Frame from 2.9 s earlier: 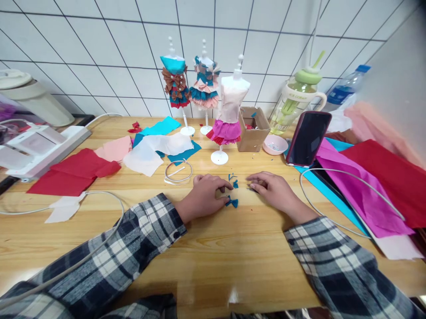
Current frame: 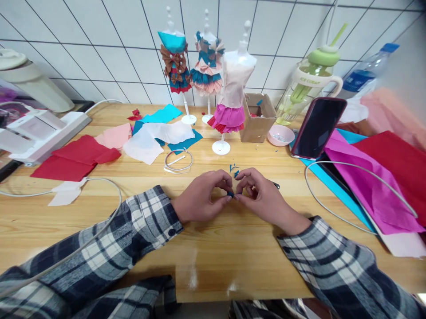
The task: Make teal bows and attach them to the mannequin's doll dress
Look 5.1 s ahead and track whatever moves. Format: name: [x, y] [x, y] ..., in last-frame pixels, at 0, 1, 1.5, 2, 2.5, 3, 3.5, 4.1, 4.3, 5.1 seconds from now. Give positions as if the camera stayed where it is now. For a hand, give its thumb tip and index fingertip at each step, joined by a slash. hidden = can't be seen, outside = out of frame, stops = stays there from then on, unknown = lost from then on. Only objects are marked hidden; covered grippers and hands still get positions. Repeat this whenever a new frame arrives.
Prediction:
small teal bow: [231, 193] [232, 197] [232, 196] [234, 201] [232, 193] [240, 183] [235, 189] [233, 185] [231, 181] [233, 179]
left hand: [229, 200]/[232, 189] [231, 201]/[231, 191] [236, 203]/[231, 190] [234, 203]/[229, 189] [234, 195]/[220, 181] [237, 199]/[234, 177] [233, 189]/[233, 189] [233, 185]/[232, 185] [231, 181]/[228, 183] [232, 186]/[228, 183]
right hand: [238, 196]/[236, 180] [236, 200]/[240, 193] [236, 202]/[242, 195] [240, 201]/[235, 193] [244, 195]/[235, 194] [245, 186]/[243, 183] [237, 191]/[237, 189] [236, 189]/[237, 193] [234, 192]/[235, 193] [238, 183]/[241, 186]

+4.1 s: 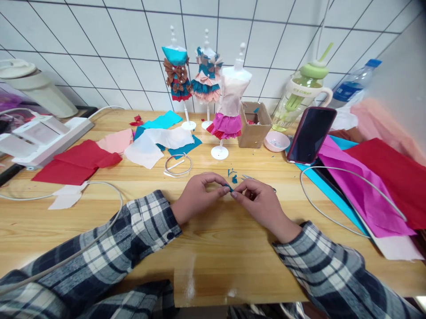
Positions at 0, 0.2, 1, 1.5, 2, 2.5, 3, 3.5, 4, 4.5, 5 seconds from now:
small teal bow: [231, 190] [229, 186] [230, 184] [229, 193] [231, 183] [247, 96] [235, 91] [235, 93] [239, 82] [244, 85] [244, 85]
mannequin with pink-skirted dress: [230, 108] [230, 108] [230, 108] [230, 108] [230, 108] [224, 116] [225, 115] [224, 114] [226, 114] [226, 113] [229, 110]
left hand: [231, 190]/[230, 189] [229, 186]/[226, 187] [230, 190]/[226, 188] [228, 197]/[227, 197] [226, 191]/[224, 183] [221, 146]/[219, 141] [222, 146]/[222, 147] [223, 146]/[223, 146] [223, 147]/[221, 149] [224, 147]/[221, 147] [181, 149]/[182, 147]
right hand: [233, 194]/[235, 197] [232, 196]/[233, 197] [236, 188]/[238, 190] [235, 191]/[233, 192] [236, 185]/[235, 185] [255, 91]/[254, 97] [239, 88]/[241, 91] [237, 87]/[248, 87] [248, 82]/[249, 76] [264, 96]/[266, 85] [260, 173]/[258, 171]

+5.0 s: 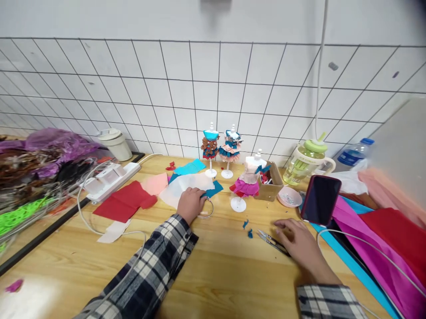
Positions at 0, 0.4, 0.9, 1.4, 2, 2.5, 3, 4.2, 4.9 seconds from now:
black thread snips: [274, 243] [274, 243] [286, 222] [280, 228] [243, 253] [242, 251] stops
dark teal paper piece: [212, 190] [211, 197] [204, 185] [219, 229] [228, 231] [231, 234] stops
left hand: [207, 196]/[207, 194] [207, 196]/[202, 193] [203, 191]/[201, 186] [225, 224]/[225, 223] [233, 240]/[233, 225] [235, 245]/[236, 228] [236, 248]/[237, 227] [237, 249]/[237, 225] [236, 248]/[236, 223]
right hand: [277, 229]/[275, 226] [285, 237]/[287, 240] [291, 230]/[285, 224] [275, 228]/[268, 229] [246, 246]/[240, 264] [245, 246]/[243, 264] [244, 248]/[245, 264] [244, 245]/[245, 261] [243, 246]/[243, 261]

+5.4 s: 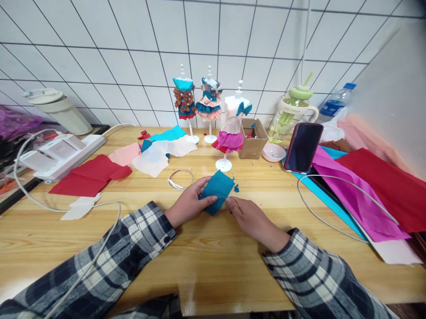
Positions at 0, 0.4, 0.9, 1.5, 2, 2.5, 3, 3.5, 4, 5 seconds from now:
left hand: [220, 199]/[218, 180] [221, 199]/[219, 180] [221, 200]/[221, 182] [222, 204]/[223, 184] [223, 205]/[225, 185] [219, 196]/[217, 180] [217, 193]/[215, 177] stops

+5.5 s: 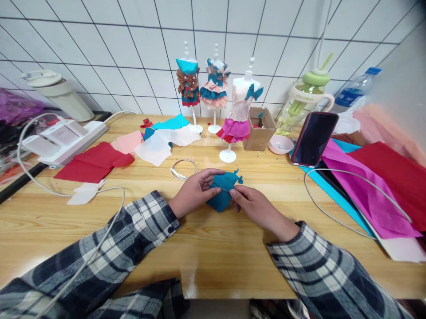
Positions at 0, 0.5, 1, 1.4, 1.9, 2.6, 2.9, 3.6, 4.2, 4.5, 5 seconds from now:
black thread snips: [228, 191] [228, 192] [229, 193] [228, 193] [227, 193] [226, 192] [226, 192] [227, 192] [232, 187] [242, 186] [241, 188]
left hand: [223, 191]/[225, 173] [225, 195]/[226, 170] [225, 196]/[226, 171] [227, 198]/[228, 172] [226, 199]/[228, 173] [229, 200]/[230, 173] [229, 200]/[231, 172] [229, 202]/[231, 174] [229, 199]/[227, 168] [224, 186]/[218, 165] [230, 200]/[227, 197]
right hand: [230, 191]/[235, 205] [229, 192]/[237, 203] [231, 192]/[237, 203] [229, 193]/[232, 203] [228, 194]/[232, 203] [227, 193]/[234, 203] [227, 192]/[233, 203] [227, 193]/[231, 203] [228, 193]/[229, 200] [232, 191]/[233, 192] [231, 191]/[232, 191]

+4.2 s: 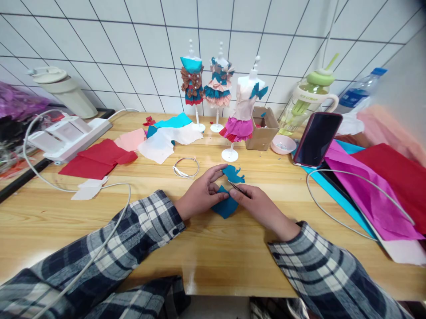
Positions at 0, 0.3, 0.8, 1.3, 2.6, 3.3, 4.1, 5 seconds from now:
black thread snips: [234, 186] [244, 185] [243, 187] hidden hidden hidden hidden hidden
dark teal paper piece: [226, 195] [224, 191] [224, 193] [224, 180] [225, 183] stops
left hand: [231, 198]/[229, 167] [227, 184]/[221, 164] [233, 198]/[229, 196] [224, 182]/[223, 184] [226, 185]/[225, 186] [227, 186]/[224, 189] [227, 187]/[225, 191] [226, 184]/[225, 187]
right hand: [230, 191]/[231, 198] [235, 190]/[235, 191] [233, 190]/[234, 190] [239, 186]/[237, 201] [234, 187]/[236, 201] [232, 188]/[233, 201] [233, 187]/[235, 201] [234, 187]/[237, 202]

